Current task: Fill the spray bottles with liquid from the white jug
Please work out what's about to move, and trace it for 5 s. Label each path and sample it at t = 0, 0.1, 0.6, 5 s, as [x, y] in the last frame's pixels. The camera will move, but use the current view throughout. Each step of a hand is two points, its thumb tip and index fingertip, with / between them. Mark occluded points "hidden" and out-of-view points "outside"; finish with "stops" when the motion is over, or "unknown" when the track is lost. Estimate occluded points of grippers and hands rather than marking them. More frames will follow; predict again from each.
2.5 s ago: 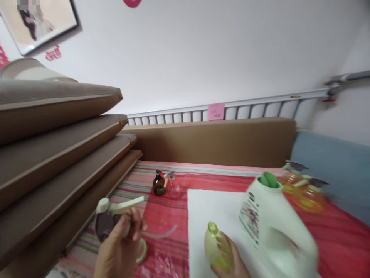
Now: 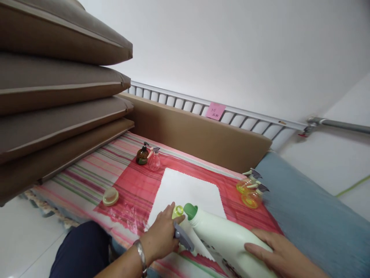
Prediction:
white jug with green spout: [231, 244] [231, 243] [230, 239] [235, 230]
right hand: [242, 241]/[249, 254] [240, 239]/[248, 251] [238, 236]/[246, 243] [234, 226]/[241, 227]

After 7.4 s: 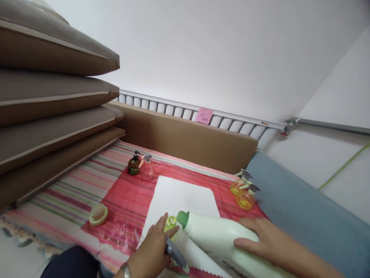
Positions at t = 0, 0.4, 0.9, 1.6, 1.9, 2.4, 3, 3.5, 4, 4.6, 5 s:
yellow translucent spray bottle: [170, 227] [169, 228] [170, 228] [171, 229] [170, 233] [168, 231] [167, 232] [166, 233] [165, 237] stops
gray spray head with pale green trigger: [176, 254] [172, 251] [173, 251] [173, 250] [229, 251] [209, 213] [177, 213] [175, 213] stops
white jug with green spout: [229, 236] [227, 221] [197, 189] stops
left hand: [165, 261]/[178, 225] [160, 256]/[174, 225] unknown

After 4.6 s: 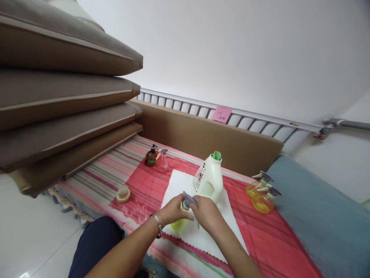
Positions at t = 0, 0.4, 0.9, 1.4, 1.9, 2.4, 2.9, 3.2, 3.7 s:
yellow translucent spray bottle: [179, 221] [179, 220] [178, 220] [179, 222] [178, 218] [178, 217] [176, 209] [183, 218] [190, 231]
gray spray head with pale green trigger: [190, 201] [189, 201] [188, 201] [188, 202] [188, 202] [183, 197] [164, 181] [168, 182] [184, 187]
left hand: [192, 215]/[193, 202] [192, 212]/[192, 203] [191, 214]/[191, 204] [192, 216]/[191, 204] [193, 216]/[192, 209] [185, 203]/[187, 197] [173, 184]/[173, 187] [184, 184]/[180, 189] [203, 200]/[191, 202]
right hand: [192, 204]/[190, 206] [192, 205]/[190, 206] [192, 204]/[190, 206] [191, 205]/[189, 207] [192, 206]/[190, 208] [197, 202]/[192, 201] [184, 221]/[187, 211] [195, 220]/[179, 211] [200, 231]/[174, 228]

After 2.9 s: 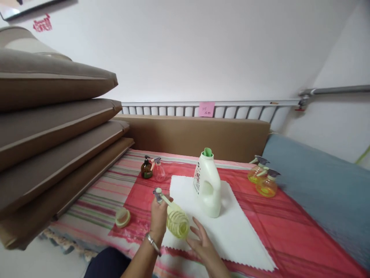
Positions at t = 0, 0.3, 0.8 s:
yellow translucent spray bottle: [177, 222] [182, 232] [188, 248]
gray spray head with pale green trigger: [160, 195] [159, 197] [170, 201]
left hand: [170, 195]/[171, 198] [175, 195]/[174, 200] [191, 211]/[182, 215]
right hand: [189, 233]/[193, 219] [196, 231]/[179, 224] [202, 242]/[175, 246]

